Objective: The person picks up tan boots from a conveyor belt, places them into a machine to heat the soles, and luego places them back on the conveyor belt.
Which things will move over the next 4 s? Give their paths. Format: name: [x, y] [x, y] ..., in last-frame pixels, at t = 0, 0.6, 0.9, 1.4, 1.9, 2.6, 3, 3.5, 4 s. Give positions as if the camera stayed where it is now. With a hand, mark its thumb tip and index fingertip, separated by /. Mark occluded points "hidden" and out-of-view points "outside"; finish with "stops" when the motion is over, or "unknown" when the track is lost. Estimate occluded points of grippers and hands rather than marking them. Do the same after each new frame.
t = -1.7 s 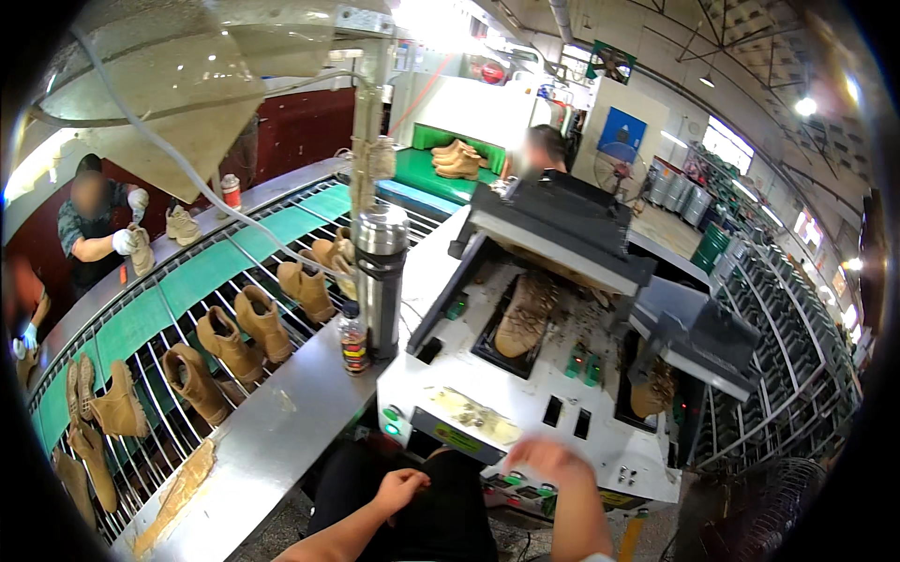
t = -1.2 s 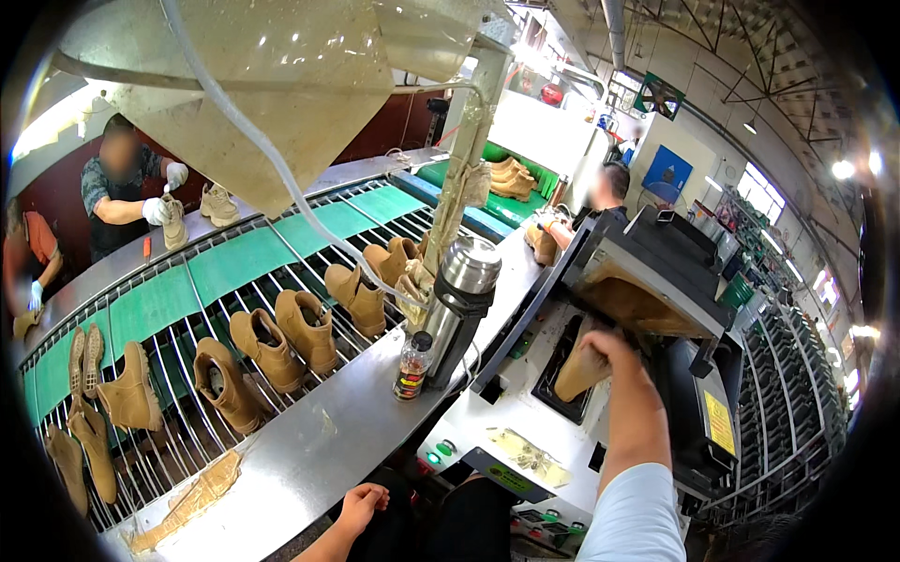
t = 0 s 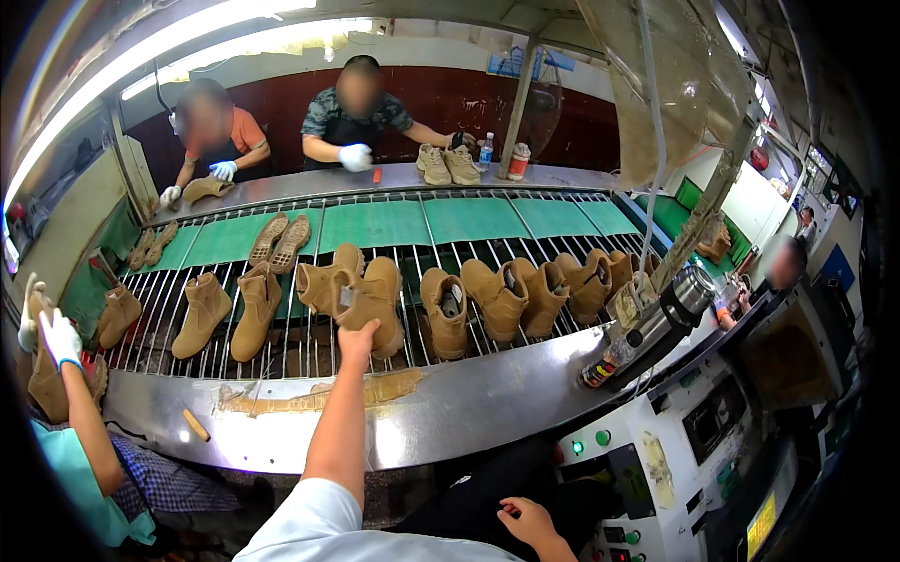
tan boot: [371, 305] [415, 316] stops
tan boot: [323, 281] [323, 281] [337, 285] [359, 327] [580, 470] [735, 418] [732, 409] [749, 435] [749, 435]
left hand: [373, 324]/[360, 313] [367, 326]/[361, 312] [328, 273]/[316, 276] [339, 297]/[342, 307] [515, 475]/[523, 465] [461, 434]/[458, 439] [461, 434]/[458, 439] [568, 441]/[564, 435] [500, 401]/[496, 414]
right hand: [499, 513]/[503, 503] [576, 524]/[577, 522] [569, 534]/[575, 528] [511, 486]/[511, 476] [603, 489]/[593, 461] [744, 402]/[762, 404] [729, 406]/[735, 415] [653, 552]/[652, 555] outside

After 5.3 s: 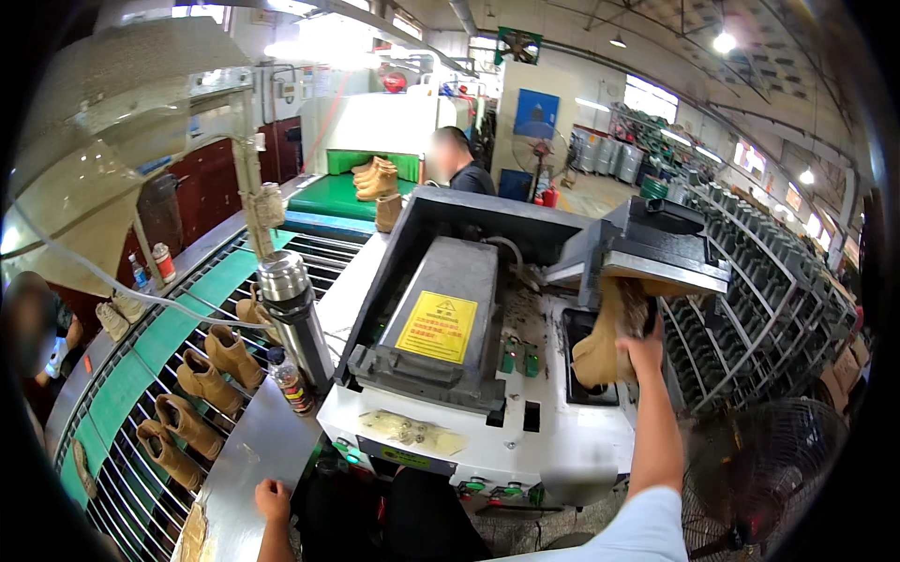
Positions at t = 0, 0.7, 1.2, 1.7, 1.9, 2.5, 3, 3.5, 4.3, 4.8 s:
tan boot: [609, 337] [282, 509] [141, 519] [142, 482] stops
left hand: [278, 483]/[276, 488] [269, 550]/[286, 519] [154, 533]/[150, 528] [171, 496]/[147, 498] [172, 495]/[148, 497] [225, 541]/[207, 536] [227, 544]/[206, 540] unknown
right hand: [620, 346]/[655, 318] outside/[345, 524] [355, 538]/[359, 535] [235, 505]/[239, 501] [276, 493]/[281, 492] [339, 506]/[345, 507] [360, 512]/[359, 508] [265, 497]/[254, 480] [256, 507]/[257, 486] [230, 520]/[224, 505]

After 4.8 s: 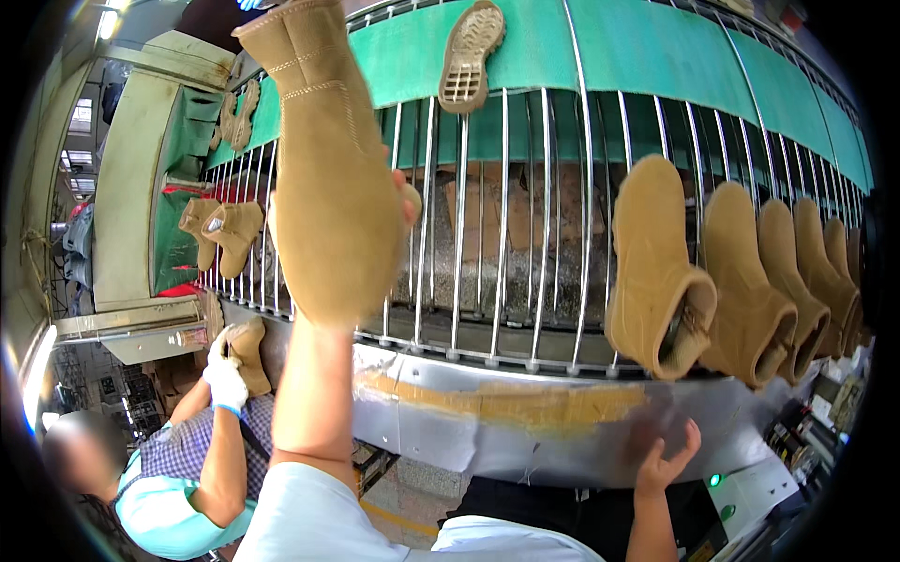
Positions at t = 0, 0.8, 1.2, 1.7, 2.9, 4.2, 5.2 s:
tan boot: [332, 176] outside outside outside outside hidden hidden
left hand: [310, 182]/[354, 147] outside outside outside outside [666, 424]/[665, 426] [660, 518]/[662, 513]
right hand: [662, 441]/[680, 426] outside outside [670, 544]/[655, 540] outside unknown

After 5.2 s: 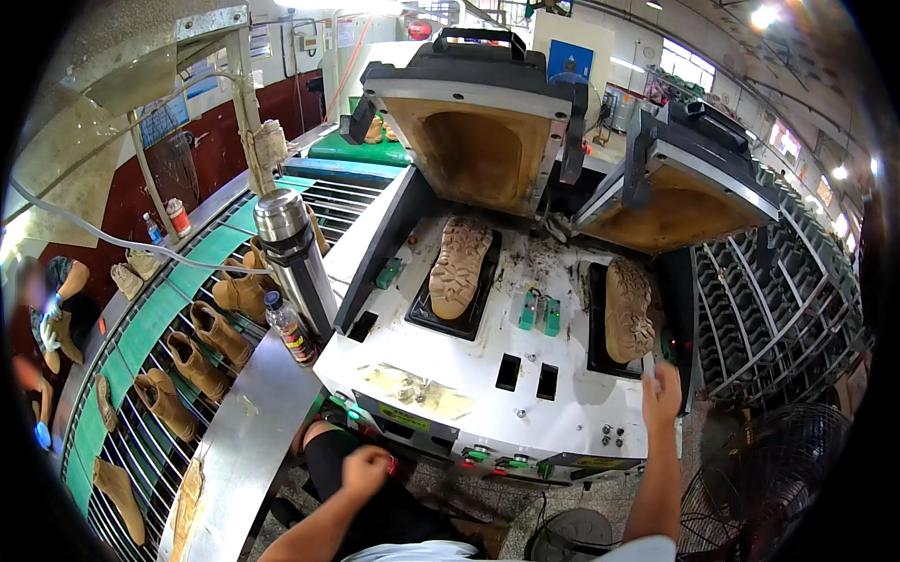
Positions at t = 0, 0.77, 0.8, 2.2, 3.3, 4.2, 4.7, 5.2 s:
tan boot: [458, 267] [458, 267] [458, 267] [298, 383] [163, 428] stops
tan boot: hidden hidden hidden [102, 514] [102, 514] [133, 539] [387, 442] [489, 257]
left hand: [379, 460]/[382, 457] [366, 461]/[373, 462] [348, 461]/[355, 462] [235, 457]/[261, 423] [131, 484]/[119, 478] [108, 515]/[117, 520] [282, 518]/[291, 521] [252, 499]/[256, 503]
right hand: [648, 380]/[659, 372] [489, 517]/[483, 510] [477, 509]/[466, 500] [308, 463]/[310, 420] [343, 467]/[348, 464] [254, 519]/[249, 515] [419, 446]/[423, 411] [480, 227]/[527, 207]

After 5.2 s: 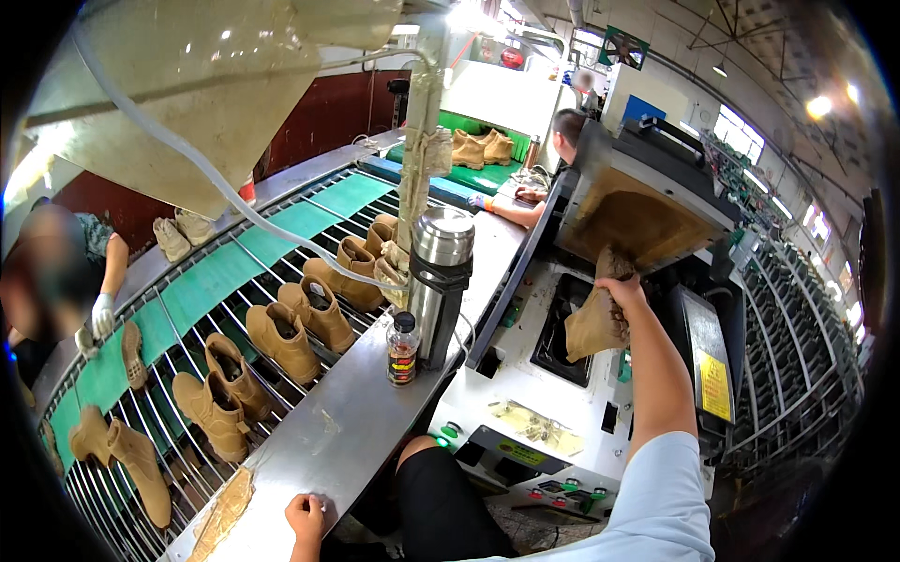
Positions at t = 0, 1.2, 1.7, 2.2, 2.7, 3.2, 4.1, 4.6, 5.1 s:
tan boot: hidden hidden hidden [703, 388] [686, 375] [712, 368] [254, 488] [167, 439] [171, 441]
tan boot: [599, 309] [577, 325] stops
left hand: [314, 499]/[317, 503] [410, 466]/[419, 469] [323, 473]/[325, 474] [323, 470]/[319, 466] [322, 474]/[323, 477] [326, 475]/[321, 470] [264, 532]/[267, 500] [186, 463]/[169, 457] [154, 471]/[154, 468]
right hand: [602, 284]/[633, 274] [616, 465]/[622, 461] [608, 457]/[612, 456] [609, 464]/[610, 455] [692, 377]/[711, 370] [718, 372]/[745, 356] [451, 555]/[435, 537] [447, 534]/[448, 531] [461, 522]/[460, 520]

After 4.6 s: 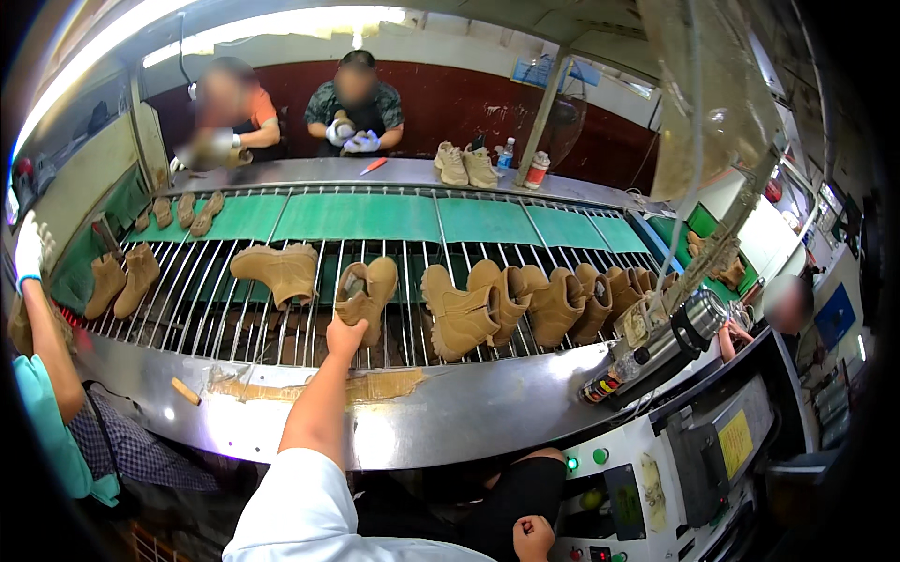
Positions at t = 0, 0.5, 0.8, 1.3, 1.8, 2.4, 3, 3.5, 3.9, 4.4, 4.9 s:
tan boot: [277, 271] [277, 271] [275, 283] [266, 337] [530, 531] outside [736, 545] stops
left hand: [365, 323]/[350, 308] [315, 305]/[313, 304] [283, 299]/[294, 301] [250, 314]/[253, 321] [499, 524]/[472, 532] [547, 528]/[535, 531] [547, 522]/[537, 525] [547, 524]/[538, 525] [546, 525]/[538, 525] outside [567, 552]/[562, 549]
right hand: [518, 524]/[520, 522] [528, 524]/[530, 522] [528, 525]/[530, 524] [515, 519]/[518, 517] [531, 528]/[500, 506] unknown

